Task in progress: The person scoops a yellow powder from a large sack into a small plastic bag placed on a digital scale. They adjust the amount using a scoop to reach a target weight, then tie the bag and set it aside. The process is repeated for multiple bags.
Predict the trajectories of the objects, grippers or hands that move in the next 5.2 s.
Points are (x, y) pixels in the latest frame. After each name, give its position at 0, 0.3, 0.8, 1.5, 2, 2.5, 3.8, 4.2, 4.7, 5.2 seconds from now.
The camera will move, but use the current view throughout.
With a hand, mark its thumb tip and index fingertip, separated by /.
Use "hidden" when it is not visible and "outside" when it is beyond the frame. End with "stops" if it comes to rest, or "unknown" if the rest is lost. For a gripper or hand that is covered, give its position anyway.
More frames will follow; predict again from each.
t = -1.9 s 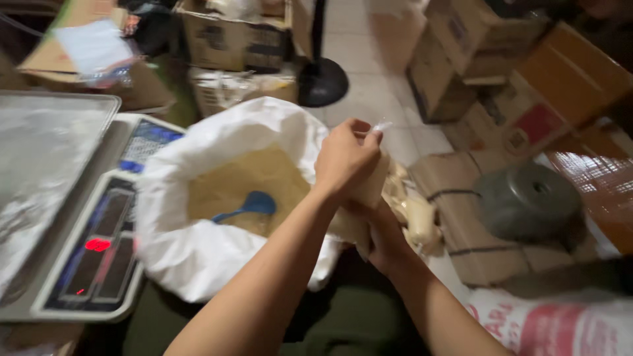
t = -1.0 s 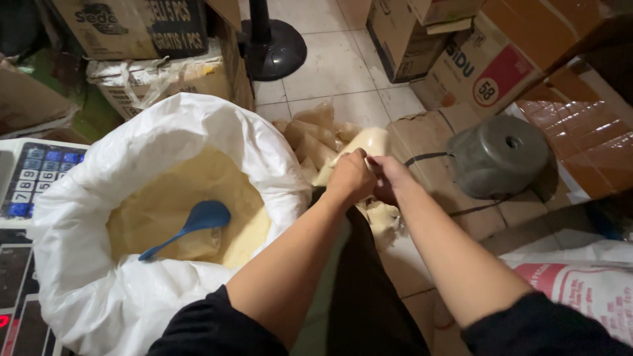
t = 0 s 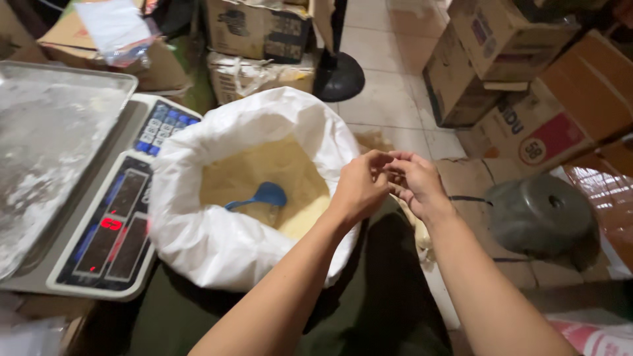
open clear plastic bag: hidden hidden hidden hidden outside outside (4, 312) outside (26, 272) (106, 233)
left hand: (382, 172)/(390, 158) (317, 173)/(322, 157) (206, 210)/(213, 192) outside outside outside outside outside outside (96, 226)/(47, 219)
right hand: (394, 163)/(391, 157) (350, 156)/(346, 149) (252, 187)/(247, 178) outside outside outside (4, 241)/(16, 243) outside/(20, 314) (75, 249)/(74, 236) (136, 213)/(129, 208)

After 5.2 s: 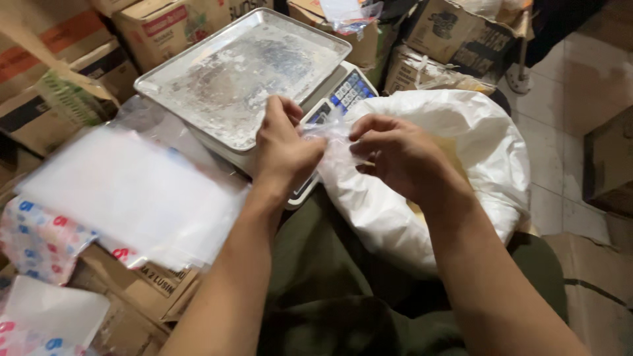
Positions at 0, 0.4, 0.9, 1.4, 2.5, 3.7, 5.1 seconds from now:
open clear plastic bag: (328, 143) (364, 135) (374, 132) (378, 135) (398, 135) (382, 133) (421, 141)
clear plastic measuring jug: hidden hidden hidden (414, 164) (403, 191) (410, 193) (499, 74)
left hand: (323, 135)/(298, 115) (350, 123)/(355, 121) (347, 125)/(359, 106) (349, 124)/(362, 108) (369, 128)/(384, 114) (350, 130)/(370, 115) (458, 89)/(455, 90)
right hand: (357, 138)/(349, 133) (412, 147)/(405, 138) (379, 182)/(392, 170) (404, 172)/(431, 157) (398, 202)/(379, 187) (425, 181)/(423, 184) (494, 45)/(553, 16)

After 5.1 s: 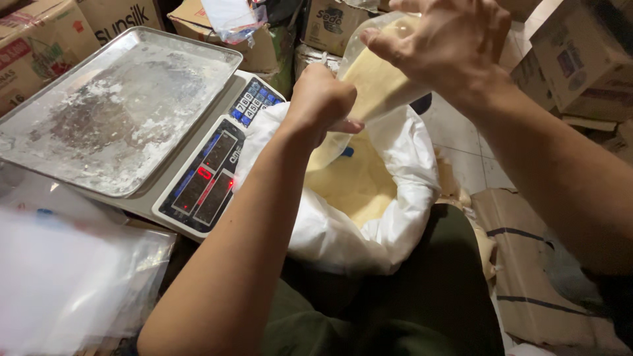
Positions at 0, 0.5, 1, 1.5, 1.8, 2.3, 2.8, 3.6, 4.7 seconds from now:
open clear plastic bag: (328, 146) (336, 153) (338, 151) (317, 141) (315, 133) (315, 134) (312, 133) (297, 140) (306, 147)
clear plastic measuring jug: (384, 67) (383, 55) (366, 53) (412, 56) (364, 125) (362, 142) (356, 186) (354, 177) (382, 33)
left hand: (347, 90)/(348, 90) (342, 84)/(354, 83) (334, 85)/(346, 76) (304, 72)/(320, 51) (297, 59)/(320, 31) (298, 63)/(312, 33) (294, 67)/(303, 33) (265, 71)/(276, 34) (298, 71)/(300, 67)
right hand: (370, 40)/(414, 4) (367, 40)/(422, 53) (338, 25)/(396, 24) (387, 77)/outside (361, 158)/(345, 131) (359, 178)/(351, 137) (333, 204)/(355, 180) (363, 171)/(362, 175) outside

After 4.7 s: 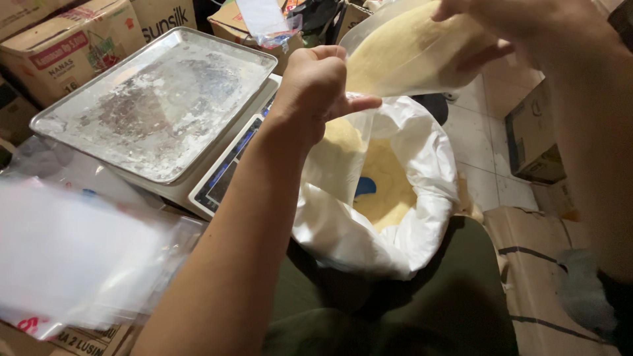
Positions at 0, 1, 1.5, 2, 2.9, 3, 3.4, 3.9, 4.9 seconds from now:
open clear plastic bag: (336, 150) (355, 159) (347, 152) (194, 64) (139, 87) (141, 87) (143, 89) (141, 60) (156, 85)
clear plastic measuring jug: (415, 49) (428, 80) (434, 94) (379, 90) (302, 47) (299, 43) (301, 51) (358, 197) hidden
left hand: (335, 78)/(339, 75) (354, 89)/(375, 83) (335, 79)/(351, 46) outside (79, 13)/outside (78, 11)/outside (81, 4)/outside outside (179, 111)/(163, 78)

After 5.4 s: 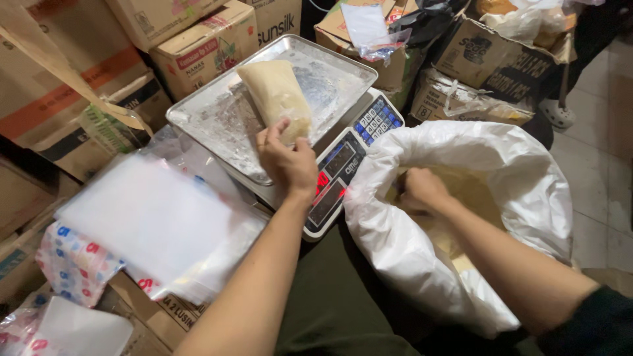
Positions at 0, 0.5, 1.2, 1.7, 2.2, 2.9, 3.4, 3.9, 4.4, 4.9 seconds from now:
blue plastic scoop: (454, 219) (481, 225) (434, 125) (325, 146) (309, 141) (315, 147) (324, 148) (458, 158) (466, 148) (303, 138)
left hand: (295, 139)/(286, 121) (293, 143)/(291, 130) (287, 131)/(270, 121) (292, 118)/(282, 125) (288, 113)/(287, 123) (261, 110)/(272, 119) (251, 114)/(263, 122) (262, 113)/(261, 123) (280, 130)/(256, 123) (277, 138)/(268, 128)
right hand: (404, 196)/(404, 189) (505, 223)/(507, 222) (498, 160)/(492, 160) (358, 140)/(360, 146) (331, 149)/(327, 149) (337, 161)/(332, 151) (359, 173)/(352, 163) (503, 190)/(488, 180) (499, 177)/(492, 164) (335, 137)/(330, 138)

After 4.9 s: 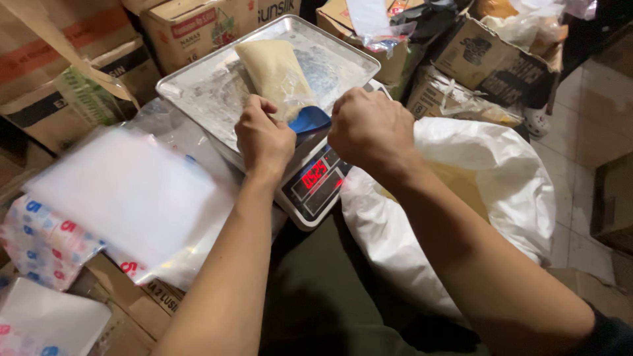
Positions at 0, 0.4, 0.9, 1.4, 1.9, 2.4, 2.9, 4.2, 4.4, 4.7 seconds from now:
blue plastic scoop: (311, 121) (308, 116) (320, 132) (328, 132) (444, 153) (469, 170) (326, 114) (317, 128) stops
left hand: (279, 120)/(270, 109) (276, 115)/(262, 103) (263, 102)/(247, 100) (260, 102)/(248, 103) (260, 106)/(250, 105) (260, 104)/(249, 105) (253, 102)/(242, 104) (267, 106)/(257, 107) (273, 107)/(262, 108) (272, 108)/(260, 107)
right hand: (342, 122)/(337, 123) (331, 125)/(328, 121) (356, 157)/(351, 148) (366, 158)/(360, 148) (485, 191)/(478, 178) (507, 200)/(503, 189) (364, 114)/(362, 111) (349, 147)/(348, 139) (352, 147)/(349, 141) (355, 149)/(353, 142)

